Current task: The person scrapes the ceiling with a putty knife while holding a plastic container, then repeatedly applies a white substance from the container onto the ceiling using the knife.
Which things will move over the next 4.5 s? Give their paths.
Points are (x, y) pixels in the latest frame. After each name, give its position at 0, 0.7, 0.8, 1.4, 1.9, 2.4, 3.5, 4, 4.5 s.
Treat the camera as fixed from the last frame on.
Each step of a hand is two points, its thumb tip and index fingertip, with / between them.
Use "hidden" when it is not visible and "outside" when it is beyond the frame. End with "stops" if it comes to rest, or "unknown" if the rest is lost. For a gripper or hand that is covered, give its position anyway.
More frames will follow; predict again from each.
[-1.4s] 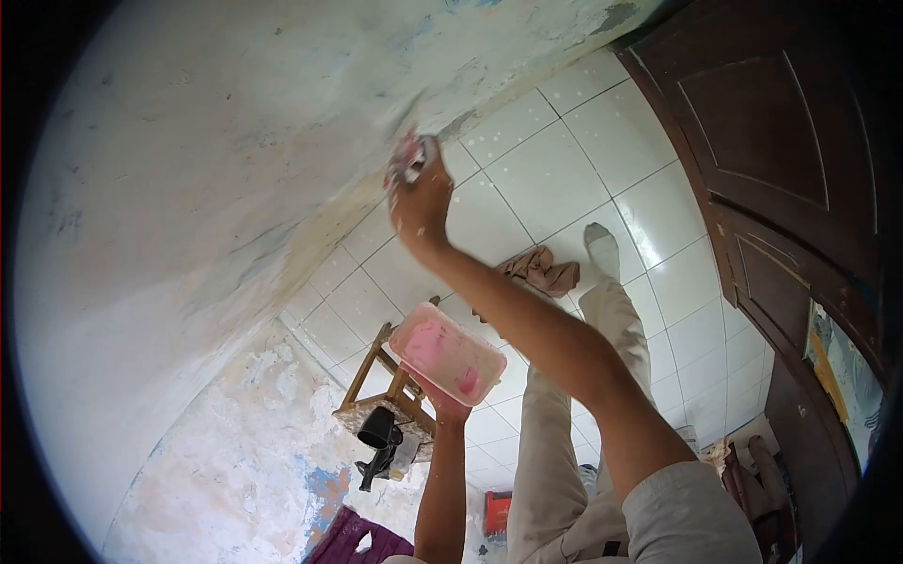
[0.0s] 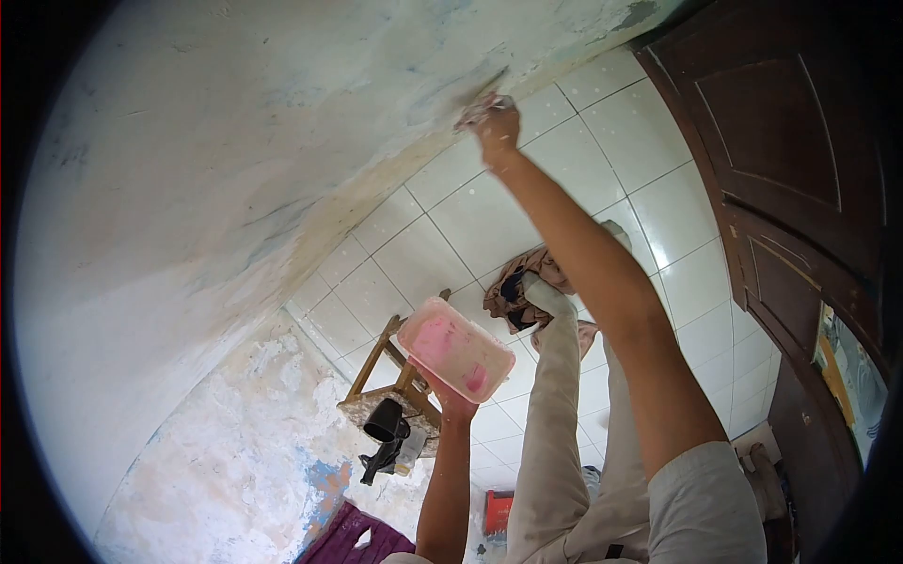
red putty knife: (480, 109) (510, 122) (486, 117) (482, 168) (524, 105) (483, 93) (462, 182) (383, 181) (476, 118)
right hand: (470, 106)/(478, 99) (508, 113)/(504, 110) (484, 111)/(479, 108) (486, 155)/(469, 164) (540, 91)/(527, 93) (499, 77)/(489, 81) (463, 179)/(465, 175) (384, 191)/(386, 191) (487, 101)/(475, 104)

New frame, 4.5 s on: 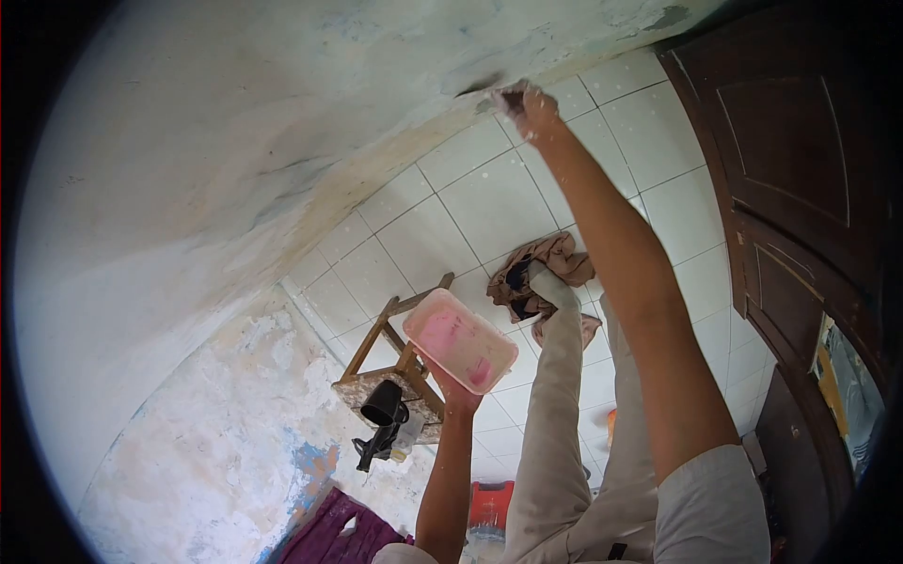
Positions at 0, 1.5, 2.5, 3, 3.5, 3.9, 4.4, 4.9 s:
red putty knife: (506, 96) (405, 156) (466, 107) (479, 144) (509, 134) (444, 128) (442, 95) (458, 141)
right hand: (520, 81)/(506, 83) (411, 176)/(420, 149) (474, 90)/(457, 92) (490, 124)/(479, 130) (516, 125)/(504, 127) (449, 122)/(440, 125) (452, 82)/(448, 87) (477, 139)/(462, 141)

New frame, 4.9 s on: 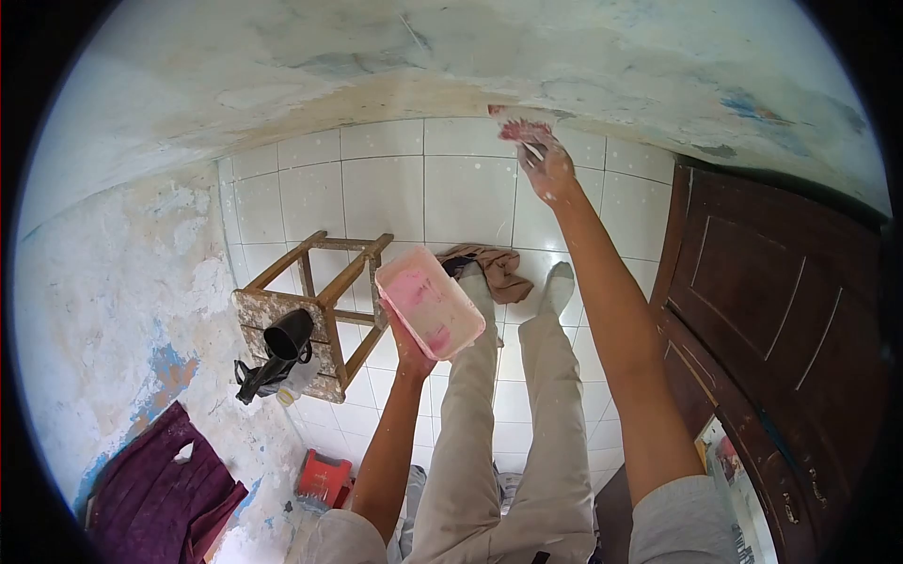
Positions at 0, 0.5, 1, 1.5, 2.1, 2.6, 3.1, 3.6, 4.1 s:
pink plastic container: (430, 303) (433, 308) (435, 313) (427, 313) (435, 308) (460, 332) (509, 349) (438, 329) (409, 302)
red putty knife: (523, 128) (457, 128) (482, 91) (519, 115) (512, 328) (486, 347) (533, 366) (552, 315) (525, 135)
right hand: (541, 137)/(526, 130) (472, 140)/(474, 119) (485, 89)/(488, 77) (536, 116)/(527, 112) (539, 335)/(543, 309) (515, 381)/(529, 337) (558, 370)/(559, 351) (578, 317)/(573, 299) (534, 123)/(527, 121)

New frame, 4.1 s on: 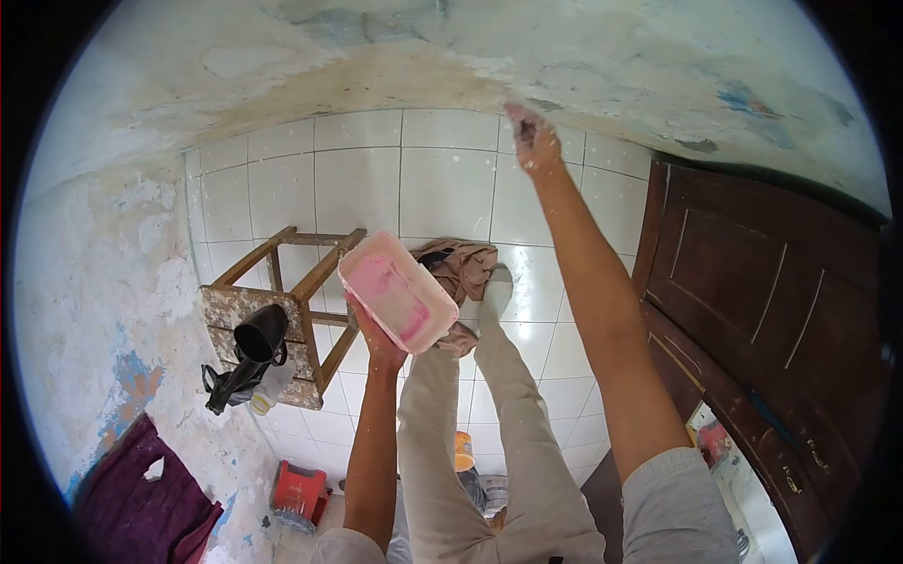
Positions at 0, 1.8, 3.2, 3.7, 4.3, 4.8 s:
pink plastic container: (398, 292) (405, 300) (407, 315) (398, 310) (387, 305) (410, 296)
red putty knife: (521, 120) (576, 86) (413, 75) (514, 85) (502, 106) (565, 138)
left hand: (345, 298)/(382, 269) (355, 299)/(390, 272) (362, 311)/(399, 289) unknown
right hand: (530, 108)/(523, 105) (599, 95)/(594, 90) (404, 87)/(422, 84) (497, 88)/(503, 94) (513, 95)/(503, 95) (580, 133)/(572, 129)

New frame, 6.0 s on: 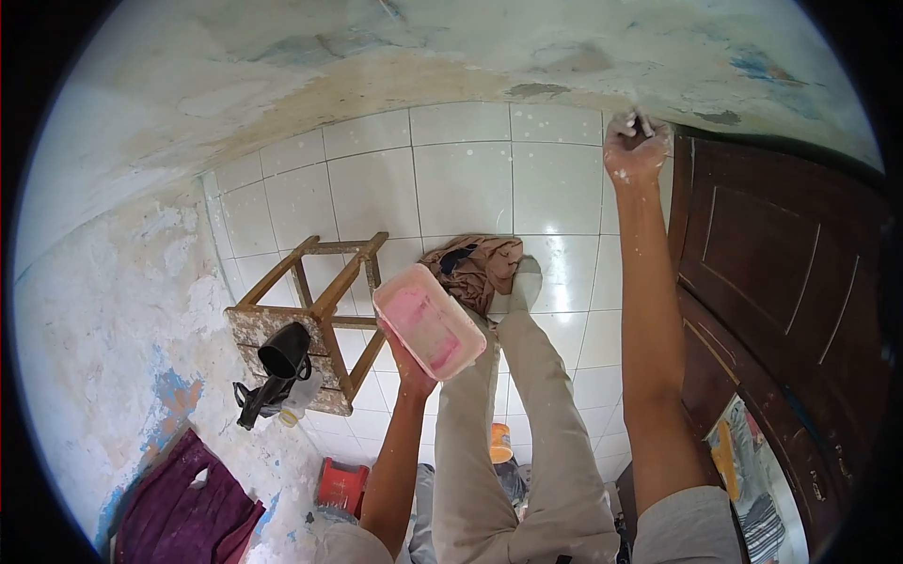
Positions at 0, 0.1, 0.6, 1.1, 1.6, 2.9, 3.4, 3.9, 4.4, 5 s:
pink plastic container: (429, 321) (431, 319) (431, 319) (431, 319) (432, 320) hidden (404, 330) (370, 350) (371, 360) (376, 356)
red putty knife: (634, 118) (592, 129) (606, 105) (538, 74) (524, 120) (500, 31) (459, 93) (475, 98) (492, 66) (547, 19)
right hand: (646, 113)/(631, 102) (613, 122)/(590, 111) (620, 96)/(611, 95) (554, 71)/(539, 66) (540, 108)/(519, 108) (528, 37)/(504, 29) (477, 79)/(454, 83) (517, 72)/(479, 82) (515, 65)/(484, 59) (575, 52)/(554, 53)

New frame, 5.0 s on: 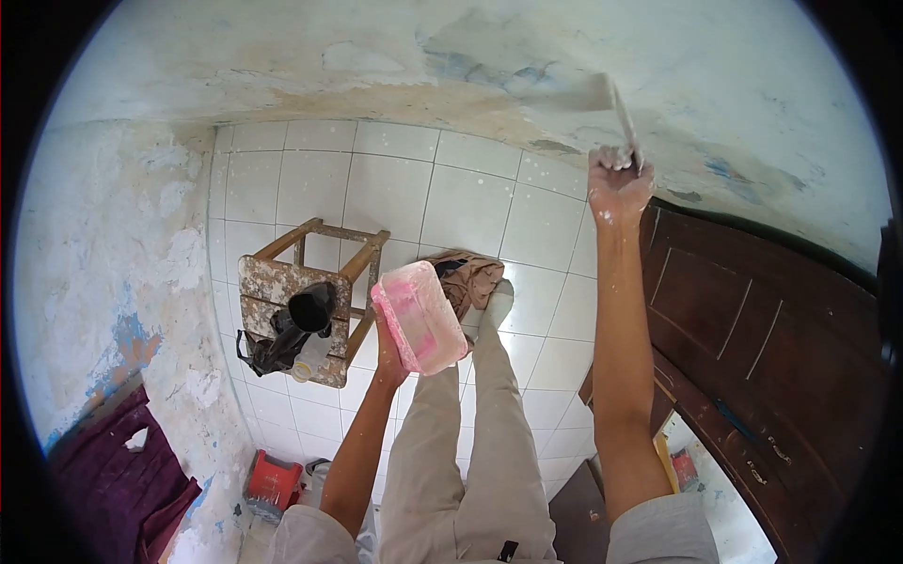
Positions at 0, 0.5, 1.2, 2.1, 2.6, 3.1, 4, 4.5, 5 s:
pink plastic container: (419, 317) (417, 322) (414, 324) (408, 330) hidden hidden (398, 331) (469, 338) (533, 342)
red putty knife: (625, 130) (600, 109) (589, 115) (599, 60) (540, 108) (550, 129) (513, 300) (507, 348) (560, 357)
left hand: (371, 309)/(407, 295) (370, 313)/(407, 298) (370, 314)/(406, 298) (363, 324)/(398, 311) unknown
right hand: (631, 150)/(623, 149) (618, 119)/(615, 121) (617, 116)/(595, 116) (631, 81)/(624, 86) (572, 105)/(553, 108) (573, 127)/(545, 121) (554, 297)/(549, 283) (524, 363)/(524, 338) (576, 358)/(575, 344)

